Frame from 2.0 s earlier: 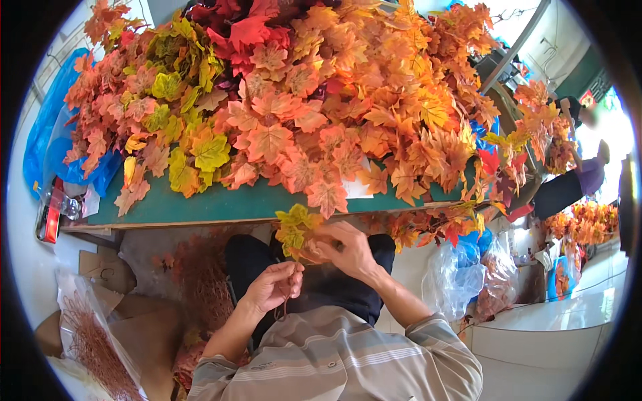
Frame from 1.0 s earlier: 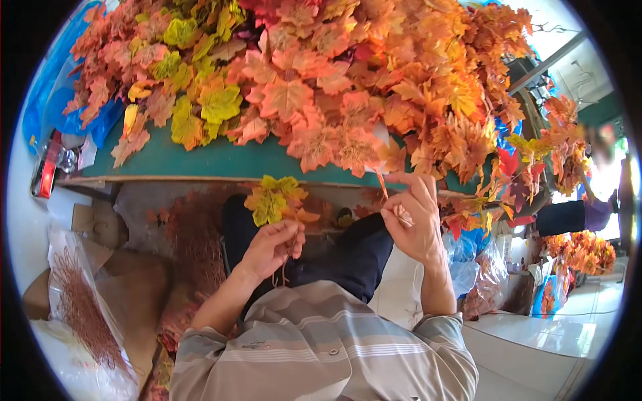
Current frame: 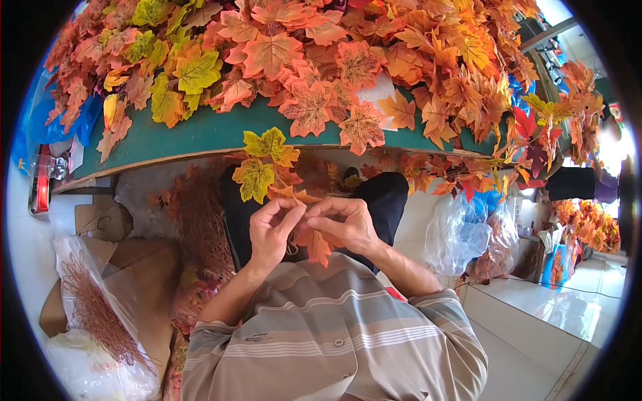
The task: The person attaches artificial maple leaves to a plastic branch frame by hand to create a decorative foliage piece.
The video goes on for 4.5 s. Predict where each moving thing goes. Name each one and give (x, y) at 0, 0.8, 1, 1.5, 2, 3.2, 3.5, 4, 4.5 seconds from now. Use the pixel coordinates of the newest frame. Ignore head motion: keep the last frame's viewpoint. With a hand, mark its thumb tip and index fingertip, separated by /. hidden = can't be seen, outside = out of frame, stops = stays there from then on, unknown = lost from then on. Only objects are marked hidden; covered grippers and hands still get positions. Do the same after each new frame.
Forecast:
plastic branch with maple leaves: (273, 180) (281, 177) (281, 179) (279, 190) (301, 189) (287, 190) stops
coral speckled maple leaf pair: (316, 244) (316, 247) (316, 250) (323, 232) (317, 231) (282, 201) (274, 202) stops
left hand: (300, 206)/(300, 207) (302, 214)/(302, 214) (300, 218)/(302, 218) (293, 218)/(305, 216) (298, 218)/(302, 225) (271, 204)/(274, 204) (264, 205)/(269, 203) stops
right hand: (313, 220)/(311, 215) (311, 221)/(311, 218) (310, 222)/(312, 220) (312, 204)/(310, 203) (310, 209)/(311, 205) (463, 42)/(460, 36) (463, 47)/(461, 41) (460, 53)/(462, 50) (509, 111)/(509, 111)

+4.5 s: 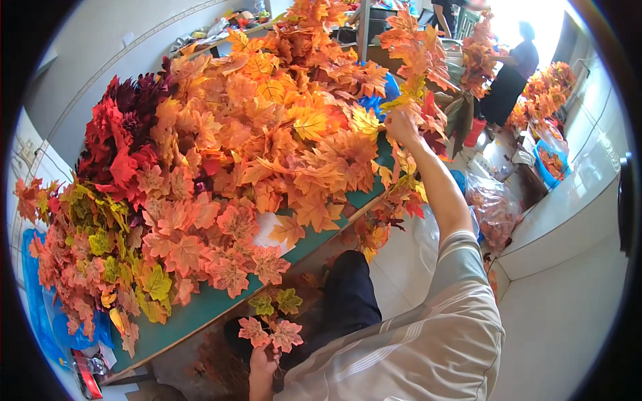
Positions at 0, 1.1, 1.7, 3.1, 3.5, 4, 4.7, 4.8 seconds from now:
coral speckled maple leaf pair: (271, 334) (268, 333) (265, 334) (270, 348) (270, 346) (282, 334) (275, 315) (270, 315)
golden yellow maple leaf pair: (365, 121) (328, 159) (295, 357) (289, 353) (289, 356) (302, 348) (302, 344) (297, 341)
left hand: (264, 339)/(267, 336) (265, 338)/(266, 334) (263, 336)/(267, 331) (272, 346)/(275, 338) (275, 343)/(277, 342) (280, 349)/(290, 349) (282, 341)/(288, 338) (282, 339)/(288, 337)
right hand: (385, 123)/(386, 123) (342, 158)/(345, 160) (302, 343)/(298, 338) (291, 344)/(287, 340) (288, 344)/(286, 340) (288, 332)/(286, 335) (284, 325)/(281, 327) (283, 322)/(280, 325)

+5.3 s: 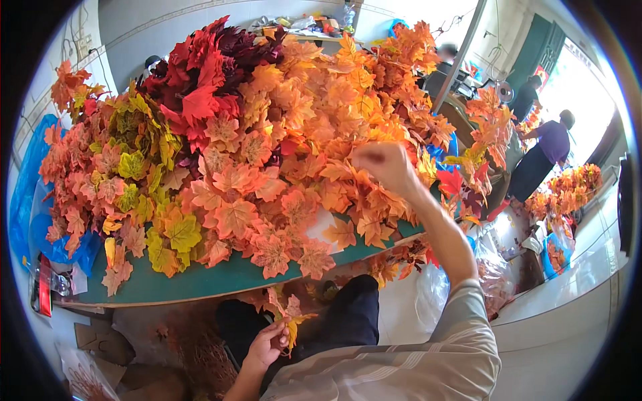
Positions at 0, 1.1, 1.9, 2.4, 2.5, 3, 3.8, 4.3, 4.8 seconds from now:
plastic branch with maple leaves: (284, 313) (280, 309) (265, 313) (248, 317) (248, 318) (252, 316) (253, 318) (262, 319) (261, 320)
coral speckled maple leaf pair: (284, 304) (277, 303) (267, 299) (262, 303) (264, 305) (256, 304) (257, 304) (265, 305) (265, 306)
golden yellow maple leaf pair: (295, 327) (297, 320) (290, 323) (279, 310) (279, 309) (281, 304) (284, 305) (300, 311) (298, 308)
pale orange maple leaf pair: hidden (350, 94) (346, 328) (311, 348) stops
left hand: (278, 326)/(286, 320) (279, 324)/(283, 321) (278, 324)/(283, 323) (280, 332)/(280, 331) (280, 332)/(281, 331) (285, 332)/(285, 332) stops
right hand: (355, 163)/(354, 160) (358, 80)/(360, 82) (329, 315)/(328, 310) (295, 335)/(293, 334) (296, 335)/(294, 333) (299, 336)/(297, 334) (300, 336)/(299, 335) (297, 333)/(296, 332) (295, 333)/(296, 332)

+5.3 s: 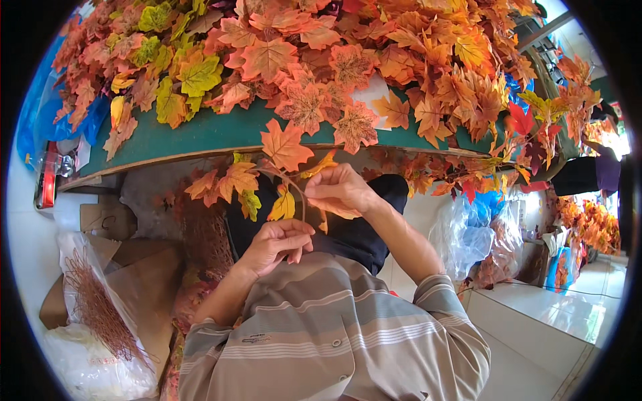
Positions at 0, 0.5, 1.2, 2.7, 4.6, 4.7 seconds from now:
plastic branch with maple leaves: (271, 180) (280, 176) (280, 177) (298, 200) (313, 208) (313, 210)
coral speckled maple leaf pair: (284, 146) (306, 141) (304, 153) hidden hidden hidden
pale orange maple leaf pair: (333, 210) (335, 208) (323, 215) (315, 213) (321, 241) (321, 244)
coral speckled maple leaf pair: (355, 126) (355, 126) (355, 126) (351, 122) (353, 210) (352, 216)
left hand: (303, 238)/(310, 231) (287, 223)/(302, 222) (283, 229)/(288, 228) (276, 206)/(285, 202) (301, 217)/(306, 218) (301, 224)/(306, 224)
right hand: (311, 190)/(310, 190) (322, 183)/(321, 193) (314, 190)/(310, 185) (352, 109)/(357, 97) (338, 204)/(338, 202) (337, 209)/(337, 207)

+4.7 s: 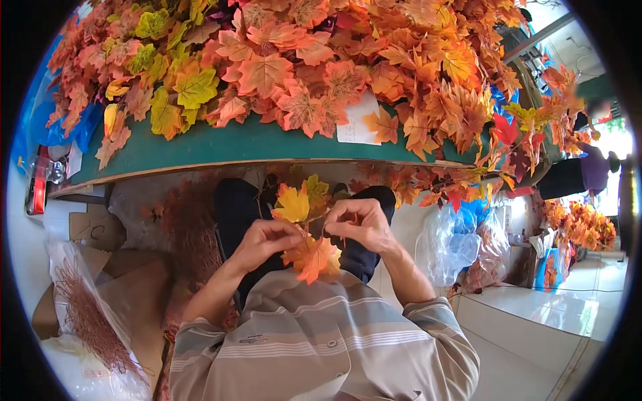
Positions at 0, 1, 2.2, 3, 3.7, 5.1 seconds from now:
plastic branch with maple leaves: (306, 226) (297, 220) (302, 210) (299, 213) (300, 211) (302, 207)
pale orange maple leaf pair: (314, 258) (294, 250) (290, 250) (289, 254) hidden hidden
coral speckled maple leaf pair: (343, 231) (322, 246) (313, 238) (313, 240) (319, 223) hidden
left hand: (294, 239)/(299, 239) (290, 219)/(292, 213) (295, 220)/(297, 215) (298, 220)/(299, 218) (293, 219)/(301, 215) (287, 210)/(290, 215)
right hand: (329, 224)/(329, 222) (308, 241)/(311, 231) (309, 229)/(307, 226) (309, 226)/(308, 225) (316, 206)/(318, 205) (303, 76)/(304, 69)

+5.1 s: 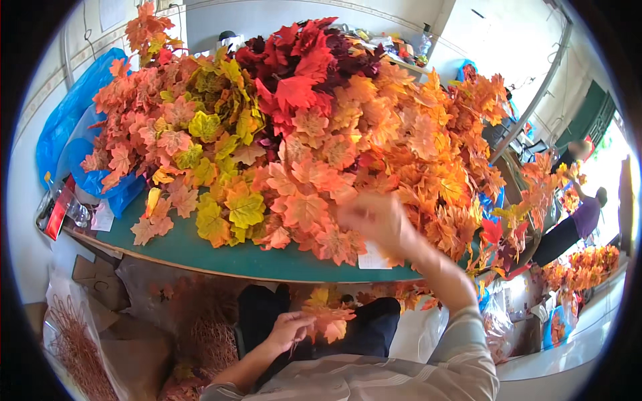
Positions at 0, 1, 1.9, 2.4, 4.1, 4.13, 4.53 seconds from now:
plastic branch with maple leaves: (325, 315) (321, 316) (313, 314) (320, 309) (320, 305) stops
red maple leaf sprig: (296, 92) (302, 83) (335, 324) (342, 348) (342, 348) (343, 347) (345, 337)
right hand: (347, 218)/(347, 211) (305, 55)/(307, 54) (316, 306)/(315, 304) (329, 331)/(326, 329) (325, 328)/(325, 326) (325, 328)/(324, 326) (333, 313)/(332, 312)

